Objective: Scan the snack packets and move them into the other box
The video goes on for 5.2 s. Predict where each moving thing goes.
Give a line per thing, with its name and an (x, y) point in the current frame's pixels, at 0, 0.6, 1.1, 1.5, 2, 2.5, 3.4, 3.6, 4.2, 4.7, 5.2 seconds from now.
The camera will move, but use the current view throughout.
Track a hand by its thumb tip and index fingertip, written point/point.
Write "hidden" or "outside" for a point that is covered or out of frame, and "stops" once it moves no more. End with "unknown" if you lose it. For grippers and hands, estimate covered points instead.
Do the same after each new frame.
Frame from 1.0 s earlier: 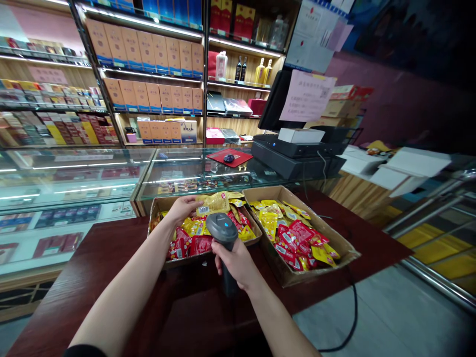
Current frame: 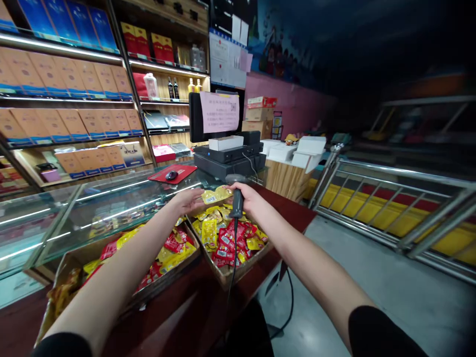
gray handheld barcode scanner: (237, 183) (206, 198) (147, 225) (141, 227) (146, 247) (147, 280) (139, 286) (139, 284) (151, 231) (188, 203) (231, 184)
pale yellow snack packet: (216, 194) (222, 203) (227, 211) stops
bright yellow snack packet: hidden hidden (121, 240) (122, 239) (122, 233) (133, 239) (130, 240) (131, 239) (131, 240) (170, 214) hidden
left hand: (205, 193)/(204, 191) (159, 209)/(160, 205) (110, 241)/(110, 235) (114, 239)/(110, 238) (124, 236)/(124, 237) (131, 243)/(134, 238) (128, 243)/(132, 237) (128, 243)/(131, 237) (129, 243)/(133, 237) (167, 215)/(168, 213) (211, 196)/(211, 197)
right hand: (230, 189)/(226, 188) (199, 200)/(197, 199) (137, 229)/(138, 228) (134, 232)/(134, 231) (135, 260)/(137, 252) (132, 304)/(141, 309) (125, 311)/(136, 318) (124, 310)/(133, 317) (144, 246)/(143, 241) (182, 213)/(178, 211) (223, 191)/(223, 191)

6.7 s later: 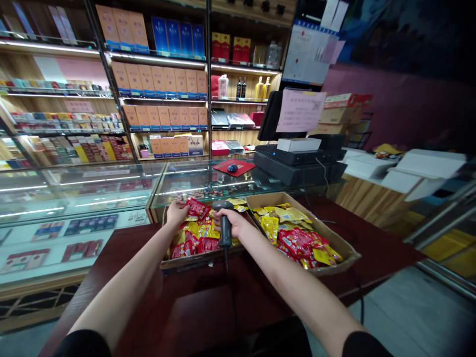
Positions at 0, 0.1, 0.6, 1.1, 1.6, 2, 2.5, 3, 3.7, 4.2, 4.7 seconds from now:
gray handheld barcode scanner: (222, 208) (222, 208) (233, 217) (242, 226) (226, 244) (230, 244) (235, 238) (241, 208) (314, 188) (275, 191) (220, 204)
red snack packet: (198, 208) (197, 211) (215, 219) (216, 213) (214, 210) (213, 210) (214, 210) (245, 209) (293, 207) hidden hidden
left hand: (192, 207)/(186, 205) (193, 205)/(187, 204) (219, 213)/(214, 211) (217, 213)/(213, 213) (213, 210)/(211, 210) stops
right hand: (217, 216)/(216, 215) (216, 214)/(215, 214) (229, 228)/(226, 223) (231, 237)/(230, 235) (216, 256)/(219, 264) (219, 256)/(222, 265) (224, 250)/(224, 246) (234, 217)/(235, 215) (304, 194)/(305, 194) (265, 194)/(265, 194) (214, 209)/(215, 209)

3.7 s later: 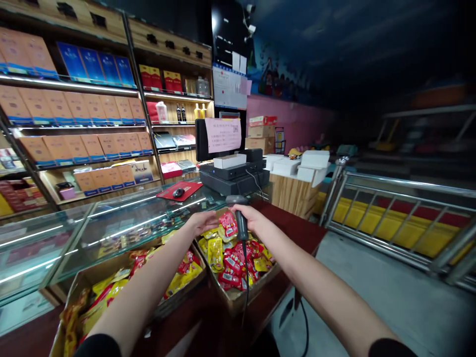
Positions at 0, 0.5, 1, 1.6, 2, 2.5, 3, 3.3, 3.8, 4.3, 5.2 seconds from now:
gray handheld barcode scanner: (237, 203) (205, 215) (149, 246) (143, 257) (147, 256) (160, 247) (156, 281) (146, 303) (150, 299) (153, 298) (218, 213)
small gold snack packet: hidden hidden hidden hidden (125, 266) (141, 261) (138, 257) (138, 259) (139, 259) (140, 259) (204, 225)
left hand: (216, 212)/(217, 213) (170, 220)/(170, 220) (119, 251)/(122, 248) (123, 276)/(117, 265) (127, 275)/(124, 262) (147, 258)/(146, 256) (143, 255)/(143, 251) (143, 255)/(143, 252) (143, 256)/(142, 253) (143, 255)/(141, 251) (202, 218)/(201, 218)
right hand: (231, 211)/(232, 211) (198, 221)/(197, 221) (142, 256)/(142, 257) (137, 270)/(137, 270) (139, 269)/(138, 268) (154, 258)/(152, 260) (136, 305)/(147, 304) (128, 327)/(138, 329) (128, 327)/(141, 330) (132, 322)/(141, 324) (211, 223)/(210, 221)

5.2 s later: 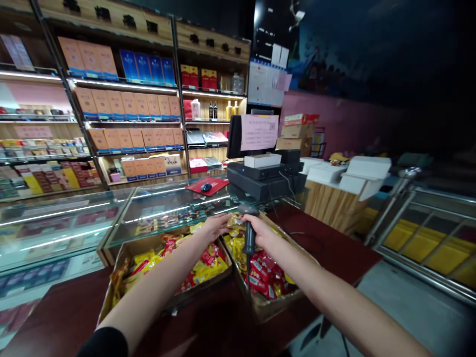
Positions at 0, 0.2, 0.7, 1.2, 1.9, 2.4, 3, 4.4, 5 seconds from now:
gray handheld barcode scanner: (249, 212) (260, 215) (225, 218) (173, 241) (179, 237) (194, 240) (181, 290) (199, 239) (278, 216)
small gold snack packet: (234, 222) (245, 226) hidden hidden hidden hidden hidden hidden hidden
bright yellow snack packet: hidden hidden hidden hidden (172, 250) (181, 242) (176, 247) (183, 250) (255, 235)
left hand: (232, 215)/(230, 215) (237, 217)/(235, 217) (192, 226)/(190, 224) (155, 257)/(158, 249) (170, 234)/(169, 229) (175, 244)/(175, 240) (168, 245)/(170, 243) (177, 248)/(179, 246) (247, 224)/(248, 223)
right hand: (241, 221)/(241, 219) (251, 221)/(251, 219) (218, 226)/(218, 224) (168, 253)/(172, 251) (178, 251)/(172, 249) (186, 256)/(184, 251) (162, 312)/(169, 318) (193, 251)/(192, 248) (271, 226)/(269, 222)

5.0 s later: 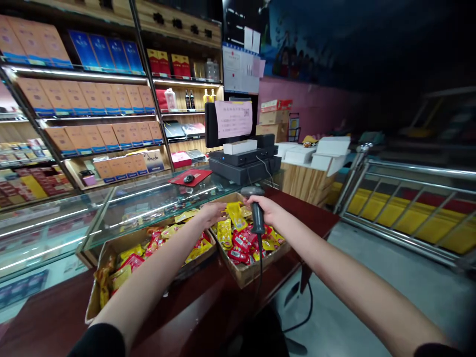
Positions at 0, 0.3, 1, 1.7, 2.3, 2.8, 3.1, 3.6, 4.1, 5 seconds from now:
gray handheld barcode scanner: (253, 194) (250, 198) (186, 214) (194, 208) (187, 218) (167, 261) (159, 276) (161, 272) (161, 273) (208, 206)
bright yellow snack packet: (236, 215) (234, 228) stops
pale yellow snack packet: hidden hidden hidden (183, 217) (166, 226) (166, 228) (167, 230) (168, 230) (167, 230) (189, 215)
left hand: (227, 206)/(228, 205) (212, 212)/(211, 211) (159, 230)/(158, 227) (179, 219)/(177, 217) (158, 231)/(158, 229) unknown
right hand: (247, 204)/(245, 201) (245, 208)/(242, 205) (180, 224)/(182, 222) (189, 215)/(189, 215) (182, 226)/(181, 224) (151, 280)/(159, 277) (143, 300)/(151, 302) (145, 294)/(152, 298) (145, 294)/(153, 298) (204, 215)/(201, 212)

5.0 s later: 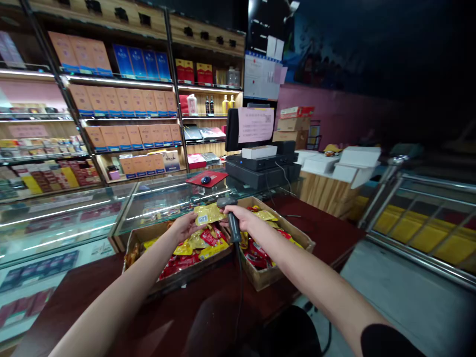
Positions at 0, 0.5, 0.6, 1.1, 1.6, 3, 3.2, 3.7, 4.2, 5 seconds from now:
gray handheld barcode scanner: (228, 205) (282, 197) (280, 198) (215, 207) (185, 229) (199, 221) (198, 216) (193, 221) (182, 264) (184, 261)
pale yellow snack packet: (208, 213) (258, 217) stops
left hand: (198, 215)/(199, 211) (237, 202)/(241, 207) (232, 203)/(237, 208) (179, 213)/(180, 215) (180, 238)/(178, 230) (176, 227)/(177, 226) (178, 229)/(180, 228) (176, 227)/(177, 224) (172, 222)/(173, 218) (171, 224)/(173, 219)
right hand: (224, 214)/(221, 211) (273, 205)/(273, 202) (271, 205)/(271, 203) (210, 212)/(209, 214) (180, 232)/(179, 237) (195, 228)/(192, 223) (196, 224)/(193, 221) (189, 231)/(188, 227) (169, 281)/(176, 291) (170, 278)/(178, 291)

